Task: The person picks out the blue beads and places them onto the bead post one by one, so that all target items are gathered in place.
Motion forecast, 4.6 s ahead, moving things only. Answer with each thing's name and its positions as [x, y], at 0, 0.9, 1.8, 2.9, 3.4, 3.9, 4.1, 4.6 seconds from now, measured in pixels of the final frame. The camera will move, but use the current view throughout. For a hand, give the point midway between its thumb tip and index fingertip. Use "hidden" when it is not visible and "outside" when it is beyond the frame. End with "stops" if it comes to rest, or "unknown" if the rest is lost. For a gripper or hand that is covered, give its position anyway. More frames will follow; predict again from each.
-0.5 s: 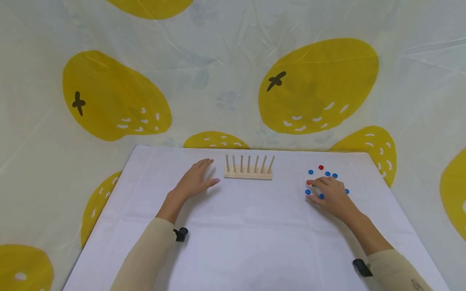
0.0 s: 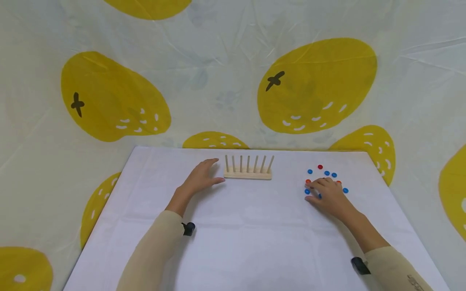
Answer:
blue bead: [307, 192] [307, 192] [308, 191] [296, 175] [282, 162] [265, 157] [259, 155] [239, 152]
right hand: [312, 193] [312, 192] [312, 194] [300, 177] [286, 164] [269, 158] [263, 157] [243, 155]

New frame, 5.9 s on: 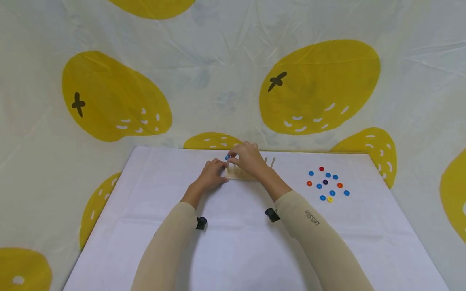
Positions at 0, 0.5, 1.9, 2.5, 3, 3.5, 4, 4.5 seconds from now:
blue bead: [227, 158] [227, 159] [229, 171] stops
right hand: [232, 159] [233, 160] [242, 152] [276, 162] [310, 178] [324, 193] [328, 200] [328, 200]

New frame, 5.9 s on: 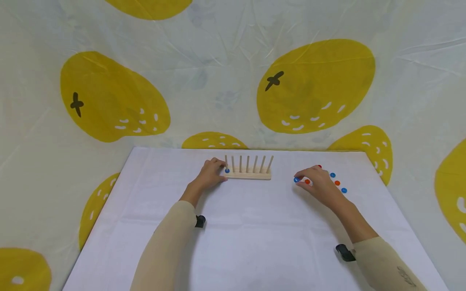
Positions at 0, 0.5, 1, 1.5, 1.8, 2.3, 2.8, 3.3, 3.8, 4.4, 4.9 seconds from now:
blue bead: [296, 179] [276, 165] [251, 159] [232, 152] [229, 152] [226, 154] [226, 157] [226, 157] [227, 169] stops
right hand: [301, 182] [280, 168] [256, 161] [236, 154] [234, 155] [230, 156] [230, 159] [232, 158] [232, 157] [246, 155] [278, 156]

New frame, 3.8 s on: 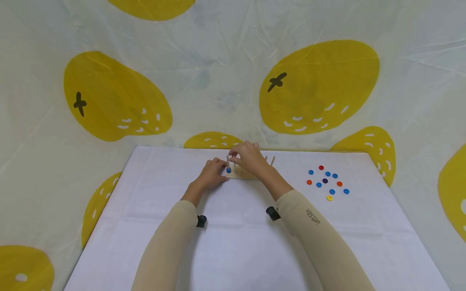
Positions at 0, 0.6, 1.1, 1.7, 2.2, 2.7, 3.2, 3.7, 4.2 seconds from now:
blue bead: [319, 185] [319, 185] [319, 185] [319, 185] [319, 185] [319, 185] [320, 185] [319, 183] [306, 173]
right hand: [234, 158] [247, 156] [280, 158] [311, 172] [323, 183] [324, 188] [324, 188] [323, 186] [312, 174]

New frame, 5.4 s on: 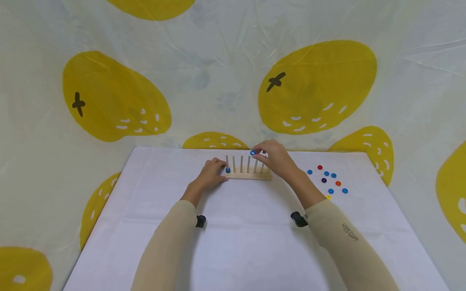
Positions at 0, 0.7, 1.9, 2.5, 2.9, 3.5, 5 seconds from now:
blue bead: [253, 153] [231, 152] [227, 157] [227, 158] [228, 168] stops
right hand: [257, 154] [235, 154] [231, 159] [233, 159] [232, 159] [244, 154] [330, 182]

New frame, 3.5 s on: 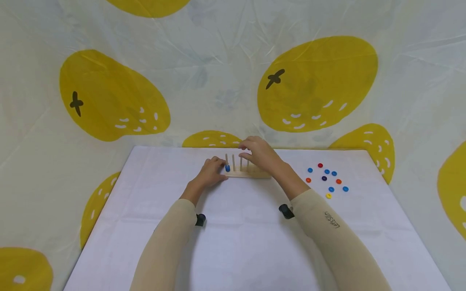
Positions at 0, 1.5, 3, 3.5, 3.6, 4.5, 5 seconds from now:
blue bead: [331, 189] [331, 189] [333, 189] [325, 180] [322, 177] [282, 159] [261, 149]
right hand: [244, 153] [330, 180] [337, 192] [329, 183] [326, 180] [286, 162] [265, 151]

